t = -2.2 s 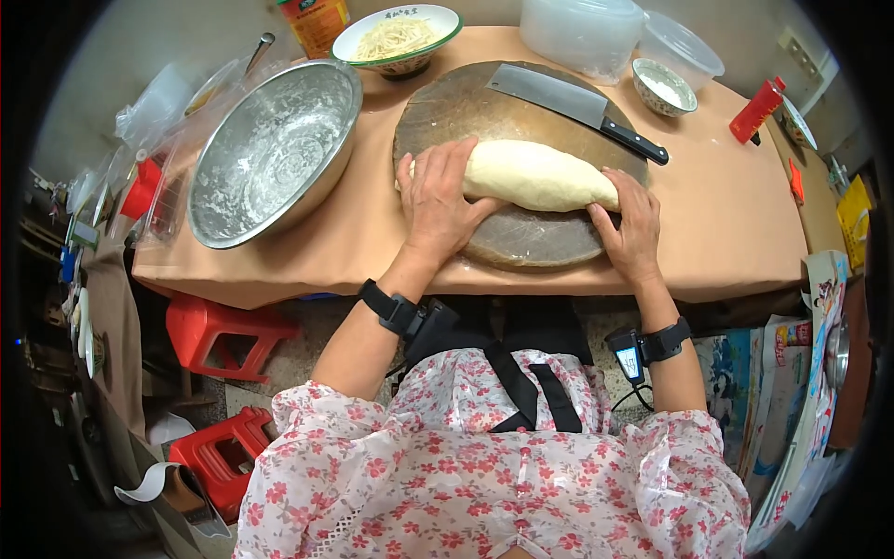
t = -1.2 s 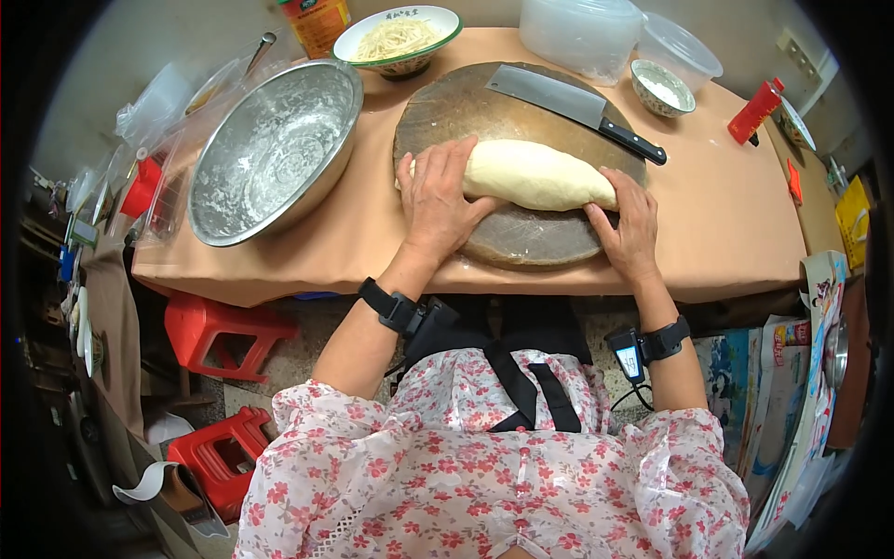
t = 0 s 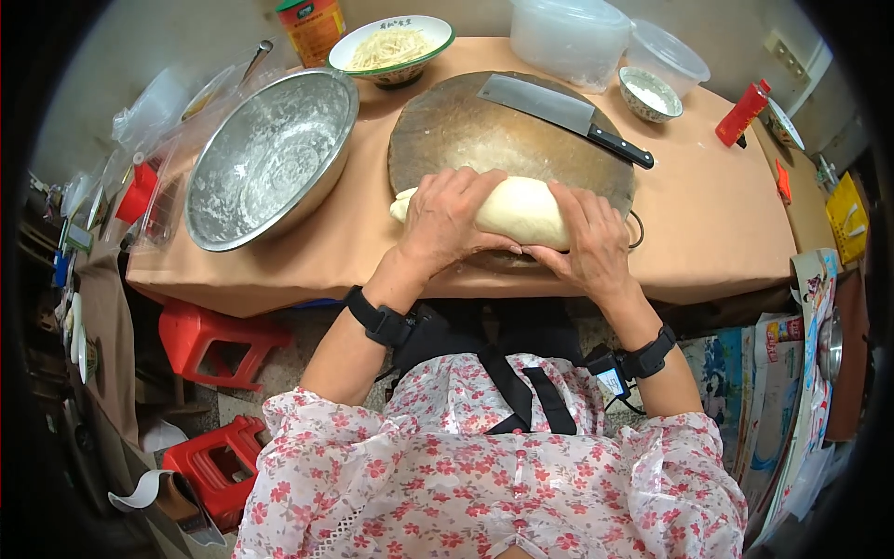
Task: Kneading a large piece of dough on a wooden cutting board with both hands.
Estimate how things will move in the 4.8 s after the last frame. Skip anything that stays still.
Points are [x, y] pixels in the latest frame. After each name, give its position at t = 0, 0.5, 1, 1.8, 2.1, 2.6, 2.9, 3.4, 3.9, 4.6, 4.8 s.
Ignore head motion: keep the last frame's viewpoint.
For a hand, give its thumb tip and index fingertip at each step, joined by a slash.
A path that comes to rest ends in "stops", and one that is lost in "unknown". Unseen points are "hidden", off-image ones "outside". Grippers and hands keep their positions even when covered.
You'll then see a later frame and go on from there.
pale dough log: [508, 211] [509, 170] [509, 212] [507, 203] [504, 192] [507, 156] [506, 200] [505, 168] [505, 199] stops
left hand: [513, 246]/[502, 179] [519, 160]/[490, 145] [500, 240]/[500, 174] [505, 232]/[487, 170] [504, 200]/[481, 162] [500, 161]/[485, 132] [503, 209]/[491, 169] [500, 161]/[484, 141] [500, 202]/[486, 167] [502, 194]/[488, 165] [502, 193]/[488, 164]
right hand: [530, 247]/[553, 186] [547, 152]/[557, 153] [529, 247]/[552, 181] [532, 225]/[552, 176] [528, 209]/[548, 168] [537, 171]/[546, 139] [544, 221]/[556, 180] [535, 184]/[551, 152] [537, 226]/[559, 181] stops

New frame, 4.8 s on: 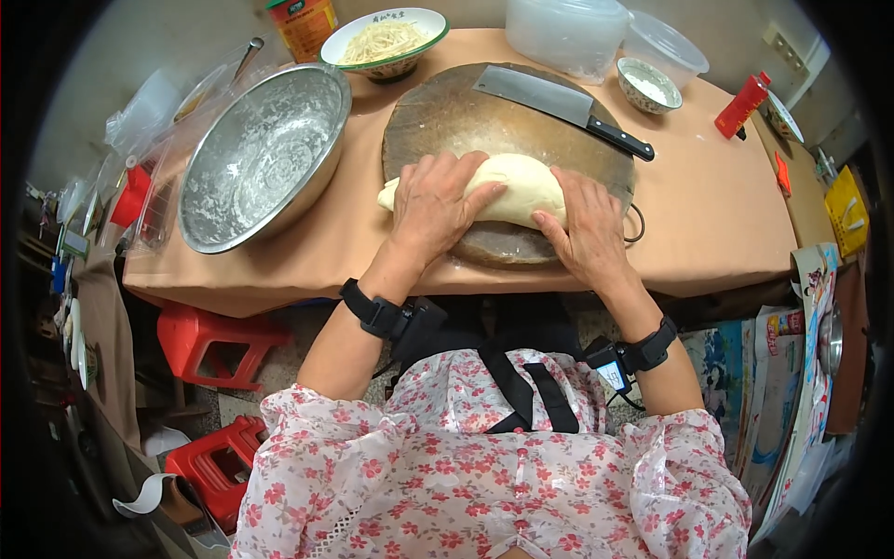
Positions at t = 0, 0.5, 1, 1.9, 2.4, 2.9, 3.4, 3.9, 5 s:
pale dough log: [503, 189] [503, 189] [504, 166] [501, 189] [503, 215] [495, 192] [505, 153] [498, 183] [498, 186]
left hand: [499, 187]/[485, 158] [500, 191]/[484, 160] [498, 142]/[477, 157] [496, 171]/[480, 158] [490, 202]/[475, 184] [493, 168]/[470, 173] [509, 167]/[492, 128] [506, 182]/[484, 158] [496, 169]/[486, 155]
right hand: [535, 216]/[556, 170] [534, 218]/[558, 169] [531, 170]/[554, 161] [531, 204]/[554, 194] [531, 232]/[553, 203] [517, 236]/[521, 177] [520, 156]/[536, 142] [523, 183]/[543, 169] [529, 183]/[540, 166]

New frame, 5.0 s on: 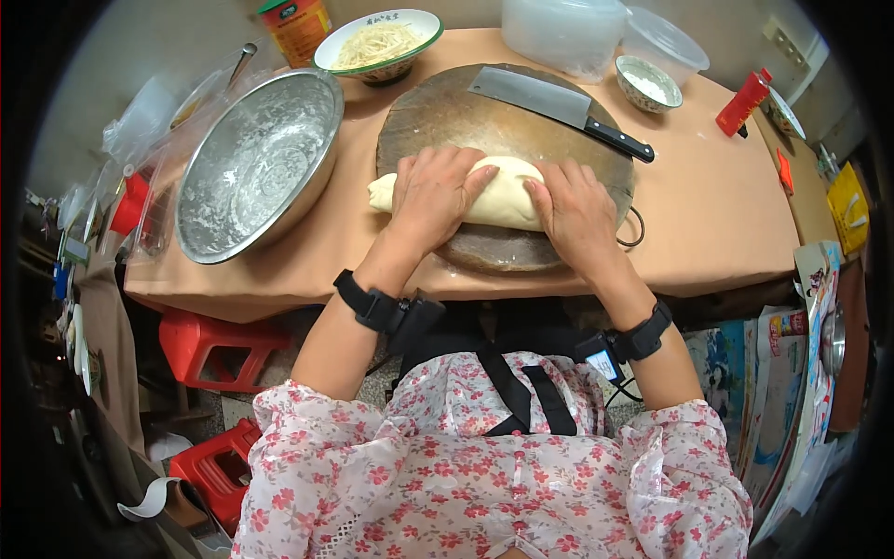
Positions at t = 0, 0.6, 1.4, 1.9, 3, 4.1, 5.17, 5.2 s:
pale dough log: [494, 191] [495, 148] [492, 171] [497, 164] [497, 164] [499, 171] stops
left hand: [492, 174]/[482, 159] [483, 129]/[474, 119] [510, 173]/[472, 147] [503, 191]/[478, 136] [499, 159]/[468, 151] [500, 173]/[467, 153] stops
right hand: [526, 188]/[537, 170] [519, 138]/[532, 130] [516, 202]/[538, 145] [520, 192]/[539, 147] [518, 162]/[549, 164] [522, 175]/[549, 170] stops

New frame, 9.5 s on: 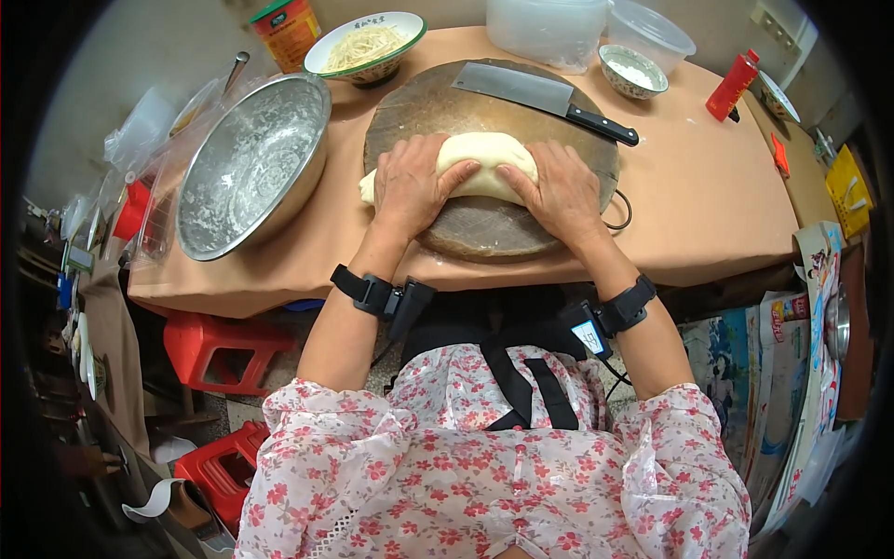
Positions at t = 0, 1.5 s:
left hand: [473, 166]/[449, 140] [485, 200]/[478, 138]

